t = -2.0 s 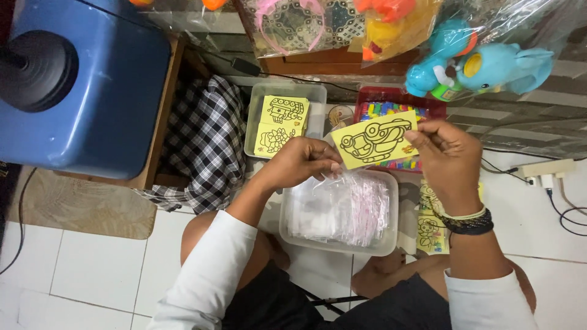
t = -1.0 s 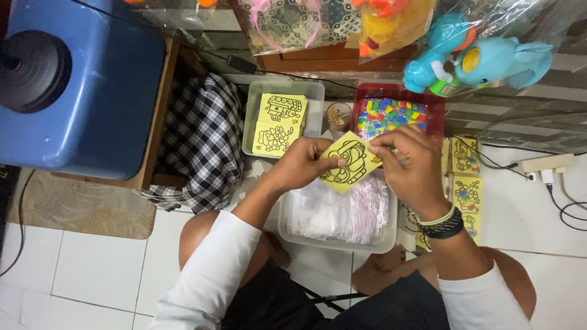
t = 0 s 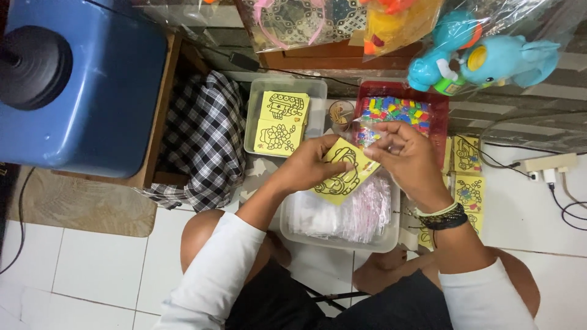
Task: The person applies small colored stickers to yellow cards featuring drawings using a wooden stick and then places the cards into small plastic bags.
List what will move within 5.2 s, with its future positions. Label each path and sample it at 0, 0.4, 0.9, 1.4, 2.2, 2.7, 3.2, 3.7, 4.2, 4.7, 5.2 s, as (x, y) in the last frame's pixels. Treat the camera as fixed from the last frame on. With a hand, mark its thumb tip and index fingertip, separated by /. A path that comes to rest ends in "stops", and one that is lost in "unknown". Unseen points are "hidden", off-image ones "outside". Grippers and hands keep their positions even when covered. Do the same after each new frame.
yellow card with car drawing: (345, 171) (329, 149) (323, 145) (324, 146) (342, 151) (342, 151) (341, 153) (342, 155) (346, 159) (327, 132) (280, 113)
small clear plastic bag: (350, 161) (334, 135) (329, 132) (331, 133) (357, 143) (356, 143) (354, 146) (354, 148) (356, 149) (332, 119) (276, 96)
bunch of small colored stickers: hidden hidden hidden (415, 132) (395, 126) (387, 131) (389, 130) (376, 138) (363, 148) (330, 129) (284, 111)
left hand: (348, 170)/(352, 156) (328, 153)/(326, 142) (321, 146)/(320, 141) (323, 147)/(321, 142) (334, 155)/(337, 143) (334, 156)/(339, 143) (333, 158)/(338, 142) (338, 163)/(341, 151) (347, 163)/(346, 155) (326, 137)/(326, 129) (277, 111)/(276, 109)
right hand: (365, 154)/(375, 126) (416, 125)/(412, 116) (409, 144)/(403, 146) (416, 134)/(413, 125) (399, 125)/(395, 120) (396, 130)/(390, 124) (397, 130)/(393, 127) (385, 132)/(383, 129) (376, 144)/(370, 130) (402, 105)/(397, 94) (343, 112)/(347, 106)

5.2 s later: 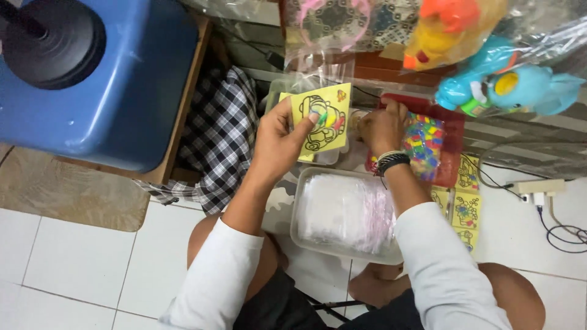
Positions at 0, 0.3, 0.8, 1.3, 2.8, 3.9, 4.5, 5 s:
yellow card with car drawing: (321, 119) (319, 119) (318, 122) (349, 145) (388, 169) (390, 167) (377, 162) (377, 163)
small clear plastic bag: (320, 102) (321, 102) (321, 102) (365, 139) (398, 156) (393, 156) (382, 151) (383, 145)
bunch of small colored stickers: (326, 117) (323, 118) (324, 122) (349, 143) (385, 169) hidden hidden hidden
thin wooden stick: hidden hidden (367, 113) (442, 129) hidden hidden hidden hidden
left hand: (320, 117)/(317, 115) (313, 116)/(313, 113) (313, 118)/(315, 114) (342, 146)/(337, 144) (376, 170)/(375, 167) (382, 157)/(387, 152) (373, 143)/(379, 135) (364, 136)/(360, 106)
right hand: (364, 120)/(368, 114) (359, 120)/(359, 118) (376, 112)/(374, 107) (460, 130)/(480, 123) (409, 170)/(427, 134) (413, 161)/(416, 159) (397, 161)/(400, 155) (413, 144)/(404, 156)

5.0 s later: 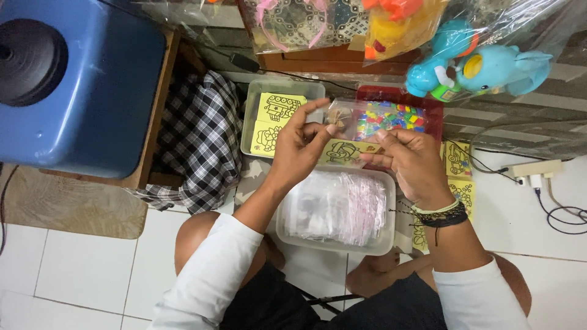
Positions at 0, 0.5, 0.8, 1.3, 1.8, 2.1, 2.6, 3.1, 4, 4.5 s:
yellow card with car drawing: (349, 153) (354, 153) (342, 145) (343, 146) (344, 148) (348, 151) (358, 144) (485, 160) (454, 232) (459, 230)
small clear plastic bag: (353, 135) (359, 136) (347, 131) (344, 143) (344, 147) (348, 151) (358, 144) (485, 160) (454, 232) (459, 230)
bunch of small colored stickers: hidden (350, 163) (339, 156) (340, 158) (342, 158) (345, 166) (359, 165) (480, 182) (460, 241) (461, 235)
left hand: (331, 127)/(326, 99) (345, 144)/(356, 133) (333, 134)/(340, 120) (335, 138)/(338, 123) (334, 135)/(330, 132) (329, 147)/(325, 143) (336, 140)/(333, 134) (343, 158)/(344, 145) (334, 162)/(334, 151) (329, 196)/(332, 185)
right hand: (383, 131)/(377, 144) (387, 129)/(380, 138) (372, 138)/(380, 107) (368, 140)/(369, 128) (366, 142)/(368, 138) (373, 136)/(373, 128) (381, 139)/(387, 126) (515, 164)/(526, 155) (434, 229)/(436, 224) (493, 198)/(489, 197)

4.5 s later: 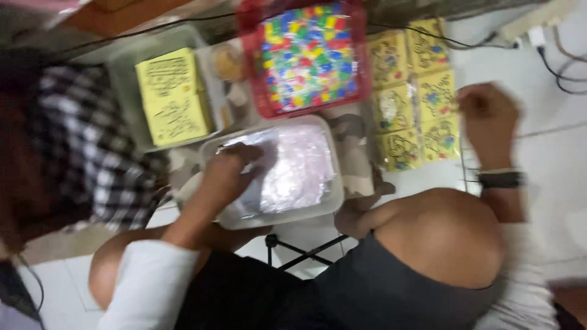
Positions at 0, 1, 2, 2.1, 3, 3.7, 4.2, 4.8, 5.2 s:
yellow card with tank drawing: (168, 74) (168, 74) (168, 74) (168, 74) (168, 74) (157, 74) (158, 119) (219, 56) (223, 73)
small clear plastic bag: hidden (263, 161) (260, 163) (256, 161) (152, 141) (23, 118) (32, 118) (183, 139) (209, 138)
left hand: (259, 169)/(260, 153) (248, 172)/(253, 155) (258, 173)/(263, 162) (254, 168)/(257, 156) (141, 144)/(137, 131) (32, 145)/(17, 131) (40, 142)/(27, 130) (183, 141)/(179, 139) (208, 146)/(207, 129)
right hand: (466, 98)/(459, 100) (279, 154)/(274, 139) (261, 138)/(256, 121) (255, 158)/(251, 141) (242, 119)/(238, 114) (186, 90)/(190, 76) (177, 115)/(169, 104) (279, 59)/(284, 53) (273, 65)/(280, 58)

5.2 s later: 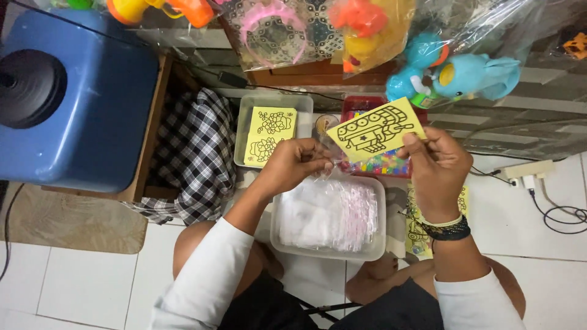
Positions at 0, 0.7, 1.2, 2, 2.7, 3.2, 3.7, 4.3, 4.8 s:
yellow card with tank drawing: (376, 129) (346, 155) (332, 172) (319, 156) (325, 156) (335, 161) (337, 159) (278, 122) (272, 123)
small clear plastic bag: (330, 165) (339, 162) (342, 160) (327, 143) (334, 143) (350, 151) (347, 147) (280, 106) (276, 105)
bunch of small colored stickers: hidden hidden hidden hidden (407, 131) (382, 145) (342, 157) (280, 121) (272, 124)
left hand: (328, 169)/(330, 159) (328, 170)/(325, 165) (332, 176)/(333, 167) (308, 161)/(308, 157) (311, 160)/(309, 157) (320, 166)/(328, 153) (325, 166)/(327, 154) (270, 131)/(269, 117) (262, 132)/(262, 117)
right hand: (407, 134)/(409, 132) (375, 152)/(373, 142) (356, 161)/(356, 159) (388, 160)/(388, 149) (406, 132)/(405, 123) (381, 149)/(376, 142) (375, 134)/(368, 126) (336, 128)/(335, 117) (340, 123)/(345, 122)

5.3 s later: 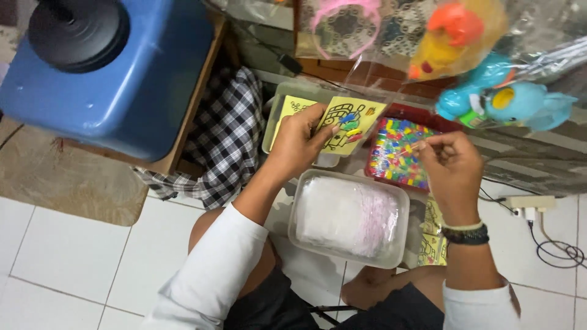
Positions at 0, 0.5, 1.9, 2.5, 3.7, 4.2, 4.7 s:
yellow card with tank drawing: (349, 125) (380, 152) (396, 162) (398, 168) (397, 166) (388, 163) (385, 164)
small clear plastic bag: (360, 107) (395, 143) (409, 148) (402, 156) (404, 155) (392, 155) (387, 160)
bunch of small colored stickers: (350, 125) (379, 153) (396, 165) (396, 175) (388, 182) (380, 178) (378, 178)
thin wooden stick: (409, 151) (460, 146) hidden hidden hidden hidden hidden
left hand: (333, 131)/(335, 118) (359, 155)/(371, 139) (377, 166)/(386, 153) (389, 154)/(390, 148) (388, 158)/(405, 139) (384, 153)/(400, 136) (374, 153)/(381, 141)
right hand: (422, 149)/(429, 144) (478, 155)/(501, 157) (429, 163)/(445, 137) (419, 158)/(419, 157) (444, 146)/(461, 128) (412, 161)/(418, 146) (411, 160)/(414, 150)

